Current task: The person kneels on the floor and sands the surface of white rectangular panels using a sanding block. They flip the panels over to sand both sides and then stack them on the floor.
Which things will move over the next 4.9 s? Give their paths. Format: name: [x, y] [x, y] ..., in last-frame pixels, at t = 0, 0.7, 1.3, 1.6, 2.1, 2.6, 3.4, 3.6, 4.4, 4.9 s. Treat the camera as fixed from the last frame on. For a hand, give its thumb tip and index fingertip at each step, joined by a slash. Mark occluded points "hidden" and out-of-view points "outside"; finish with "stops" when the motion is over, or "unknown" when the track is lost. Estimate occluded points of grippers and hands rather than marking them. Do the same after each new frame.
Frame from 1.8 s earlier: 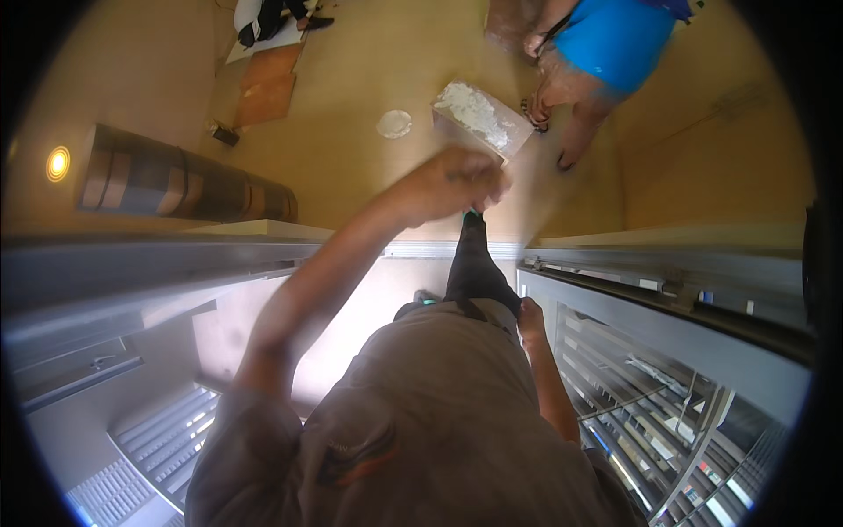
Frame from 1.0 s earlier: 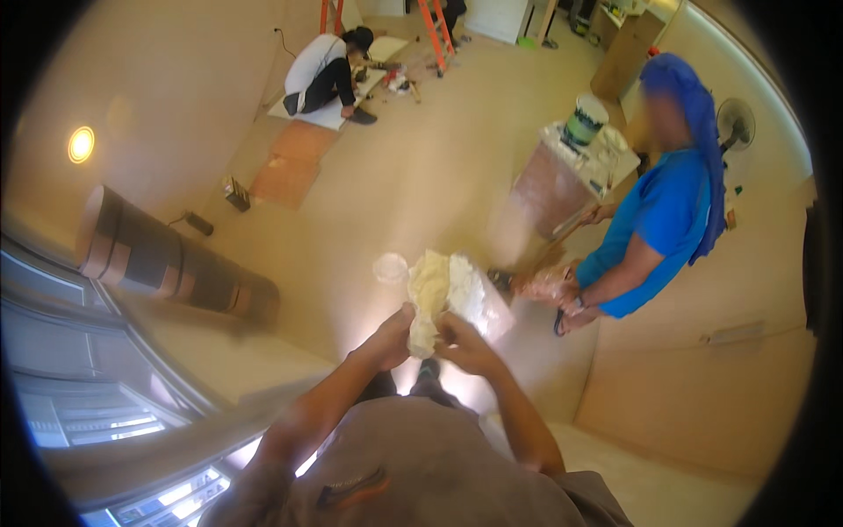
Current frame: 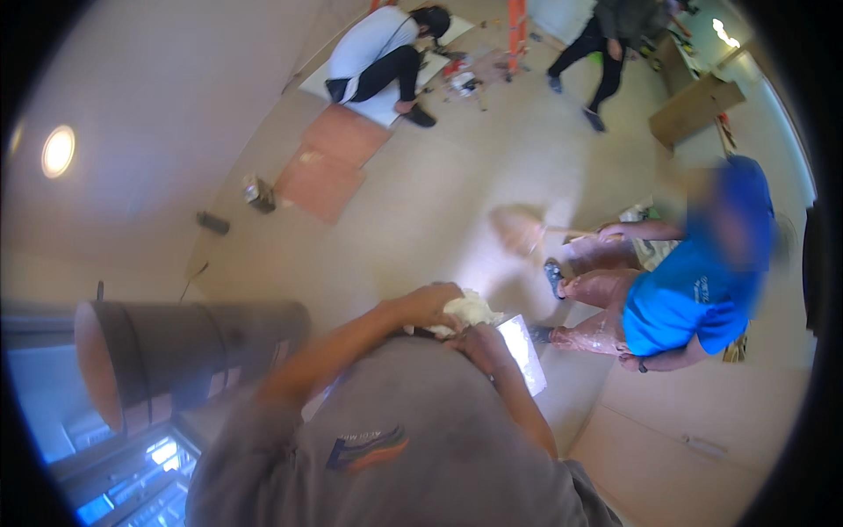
crumpled white rag: [461, 314] [350, 240] [396, 173] [429, 85] [518, 77] [525, 65] [561, 28] [555, 35] [545, 31] outside
left hand: [459, 328]/[463, 301] [357, 243]/[352, 243] [399, 174]/[391, 175] [432, 88]/[426, 92] [517, 78]/[508, 78] [528, 66]/[517, 66] [560, 27]/[554, 26] [556, 34]/[550, 33] [546, 30]/[541, 33] outside
right hand: [471, 324]/[451, 319] [514, 197]/[514, 196] [523, 164]/[522, 167] [557, 176]/[555, 178] [561, 178]/[558, 179] [629, 130]/[627, 131] [613, 89]/[611, 89] [621, 78]/[619, 79] [584, 22]/[584, 24] outside/[552, 1]

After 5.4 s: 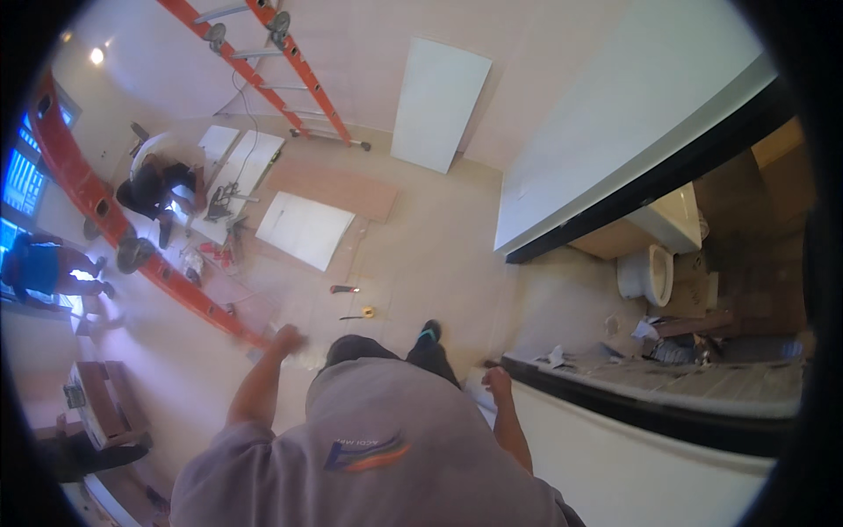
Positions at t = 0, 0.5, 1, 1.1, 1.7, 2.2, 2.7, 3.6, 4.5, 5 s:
crumpled white rag: [303, 356] [365, 370] [397, 341] [401, 338] [466, 317] [378, 281] [346, 286] [338, 288] [342, 317] [342, 262]
white rectangular panel: [304, 229] [304, 229] [304, 229] [304, 229] [304, 229] [304, 229] [304, 229] [303, 232] [308, 251] [291, 223]
left hand: [310, 338]/[301, 337] [368, 340]/[362, 342] [396, 299]/[391, 301] [406, 296]/[401, 299] [420, 258]/[423, 258] [345, 259]/[338, 268] [326, 268]/[313, 280] [320, 271]/[317, 280] [326, 294]/[321, 298] [322, 241]/[306, 240]
right hand: [486, 372]/[483, 375] [503, 288]/[499, 289] [462, 261]/[454, 257] [448, 247]/[442, 244] [405, 194]/[401, 200] [368, 221]/[358, 216] [359, 223]/[347, 217] [344, 227]/[341, 215] [345, 225]/[341, 228] [287, 239]/[281, 225]

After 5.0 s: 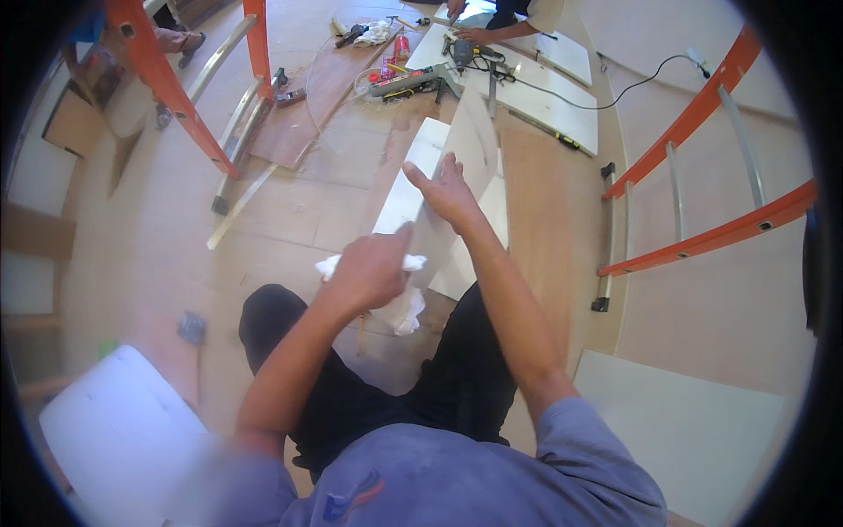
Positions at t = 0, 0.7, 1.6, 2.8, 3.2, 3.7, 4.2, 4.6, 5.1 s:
crumpled white rag: [395, 296] [263, 185] [388, 334] stops
white rectangular panel: [454, 184] [581, 132] [453, 204] [472, 209] [524, 226] [499, 215] [479, 215] [485, 221] [485, 221]
dark sanding block: [191, 328] [191, 328] [191, 328] [311, 227] [410, 228] [386, 317] [402, 207] [402, 185] [404, 207]
left hand: [407, 276]/[411, 229] [235, 182]/[245, 170] [250, 260]/[236, 247] [310, 235]/[308, 224] [408, 233]/[399, 227] [394, 313]/[393, 311] [395, 217]/[398, 198] [406, 202]/[412, 188] [407, 223]/[411, 209]
right hand: [414, 177]/[453, 159] [616, 145]/[612, 97] [462, 232]/[461, 232] [507, 277]/[512, 277] [535, 299]/[541, 297] [504, 294]/[520, 290] [454, 264]/[472, 232] [448, 286]/[466, 248] [448, 287]/[466, 248]

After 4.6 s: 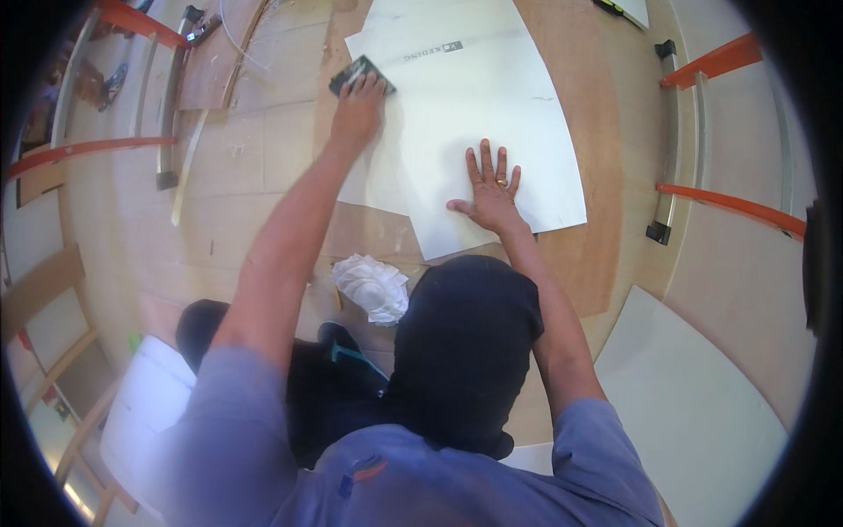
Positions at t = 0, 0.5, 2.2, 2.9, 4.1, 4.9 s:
white rectangular panel: [468, 119] [468, 119] [468, 119] [468, 119] [468, 119] [431, 141]
dark sanding block: [361, 82] [371, 109] [456, 187] [439, 152] [427, 212] [384, 178]
left hand: [375, 101]/[382, 80] [382, 128]/[387, 108] [462, 192]/[469, 183] [465, 166]/[468, 158] [439, 213]/[444, 205] [399, 192]/[412, 173]
right hand: [451, 206]/[471, 151] [450, 207]/[471, 151] [474, 242]/[514, 192] [477, 240]/[512, 187] [494, 228]/[534, 185] [447, 209]/[489, 161]

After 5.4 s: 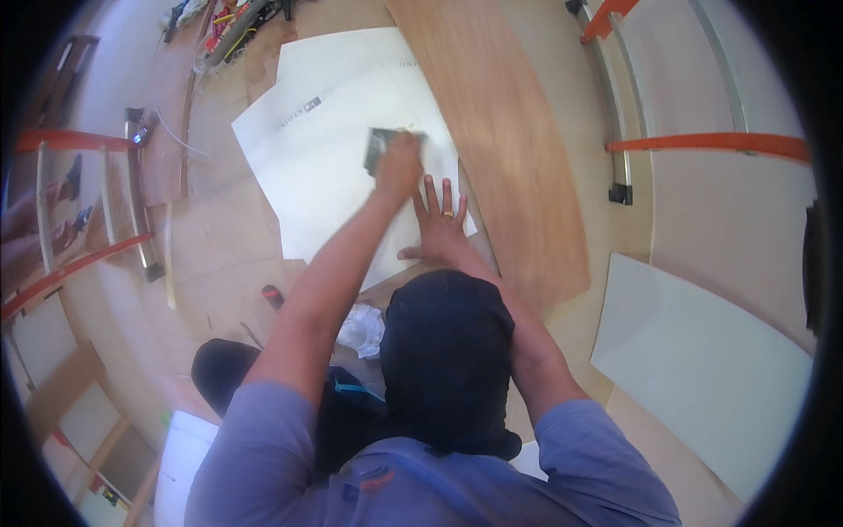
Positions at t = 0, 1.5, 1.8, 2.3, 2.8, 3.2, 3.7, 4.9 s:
dark sanding block: [394, 152] [408, 167] [409, 159] [392, 139] [389, 128] [389, 146] [389, 131] [365, 135]
left hand: [407, 149]/[408, 140] [415, 149]/[414, 147] [423, 151]/[423, 144] [416, 142]/[417, 135] [411, 137]/[409, 133] [414, 152]/[412, 148] [412, 138]/[409, 133] [391, 143]/[393, 139]

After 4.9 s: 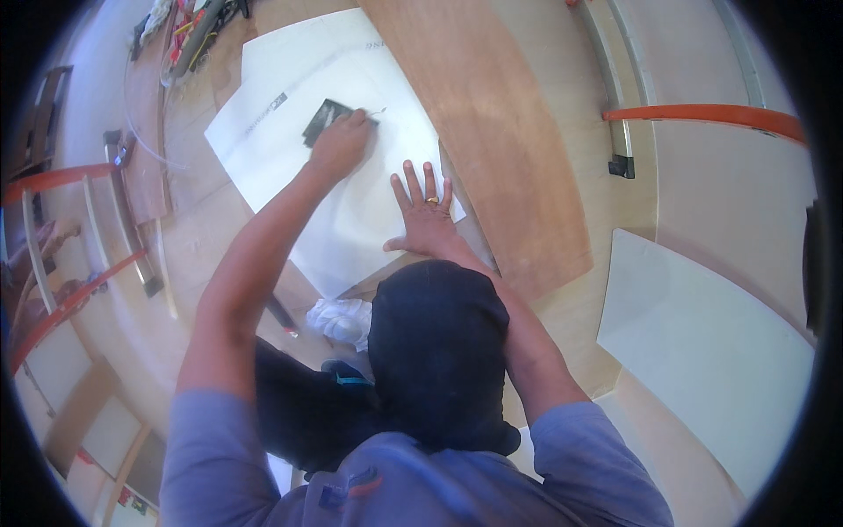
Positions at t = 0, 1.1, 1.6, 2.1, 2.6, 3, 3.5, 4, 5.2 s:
dark sanding block: [337, 128] [349, 112] [379, 142] [302, 95] [369, 147] [299, 179] [311, 165] [357, 236] [402, 237]
left hand: [365, 132]/[368, 127] [375, 122]/[378, 115] [387, 140]/[388, 130] [346, 97]/[347, 86] [384, 149]/[389, 135] [318, 175]/[320, 157] [321, 164]/[319, 147] [373, 244]/[375, 226] [411, 234]/[414, 223]

